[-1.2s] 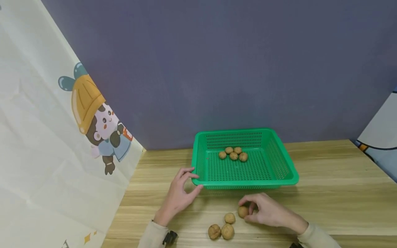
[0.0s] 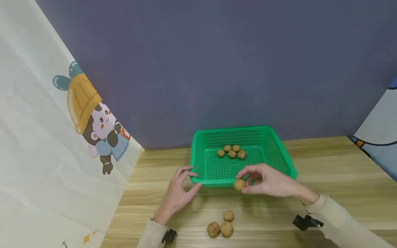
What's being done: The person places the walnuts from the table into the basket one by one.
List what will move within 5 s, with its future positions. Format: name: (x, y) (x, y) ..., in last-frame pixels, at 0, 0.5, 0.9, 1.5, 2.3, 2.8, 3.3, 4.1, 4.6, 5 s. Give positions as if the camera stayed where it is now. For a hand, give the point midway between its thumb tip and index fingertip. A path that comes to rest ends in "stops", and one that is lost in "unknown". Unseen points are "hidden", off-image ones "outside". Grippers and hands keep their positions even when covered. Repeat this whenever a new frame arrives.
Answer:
brown walnut: (239, 185) (224, 140) (227, 132) (231, 140) (231, 144) stops
right hand: (242, 186) (227, 141) (229, 133) (233, 139) (234, 143) (236, 137) (237, 151) (240, 208) (237, 212) (233, 218)

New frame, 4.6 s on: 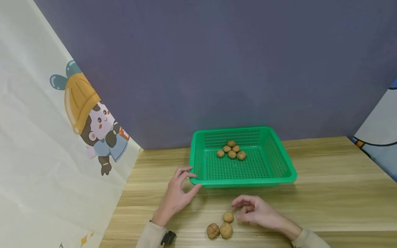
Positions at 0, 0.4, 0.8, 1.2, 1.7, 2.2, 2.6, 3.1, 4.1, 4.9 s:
small light brown walnut: (228, 217) (228, 217) (228, 218) (228, 217) (227, 218) (230, 214) (235, 197) (233, 164) (244, 143) (243, 147)
right hand: (237, 214) (233, 220) (232, 223) (232, 222) (230, 222) (233, 218) (236, 200) (234, 167) (245, 142) (247, 143)

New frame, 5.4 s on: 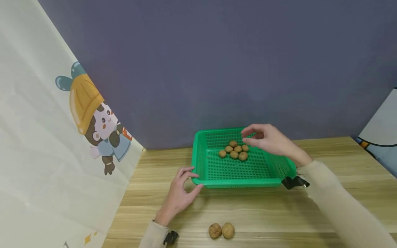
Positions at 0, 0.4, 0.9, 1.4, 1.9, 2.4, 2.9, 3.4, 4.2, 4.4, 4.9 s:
light brown walnut: (228, 231) (228, 231) (228, 231) (228, 231) (228, 231) (229, 233) (232, 227) (236, 168) (224, 144) (226, 148) (228, 154)
right hand: (245, 140) (239, 188) (229, 224) (229, 231) (230, 234) (229, 236) (233, 230) (239, 171) (226, 144) (228, 148) (229, 154)

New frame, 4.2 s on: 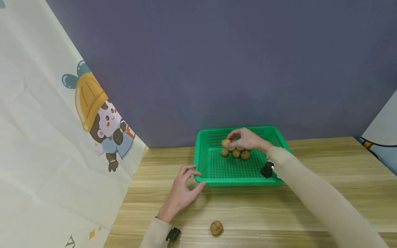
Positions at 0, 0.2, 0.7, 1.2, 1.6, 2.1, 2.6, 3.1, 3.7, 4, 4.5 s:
light brown walnut: (226, 143) (228, 147) (230, 153) (231, 156) stops
dark brown walnut: (216, 228) (216, 228) (216, 228) (216, 228) (216, 228) (216, 228) (216, 228) (216, 228) (215, 234) (217, 234) (224, 229)
right hand: (228, 143) (230, 147) (231, 153) (233, 155) (231, 145) (233, 166) (232, 214) (219, 232) (217, 237) (219, 236) (226, 232)

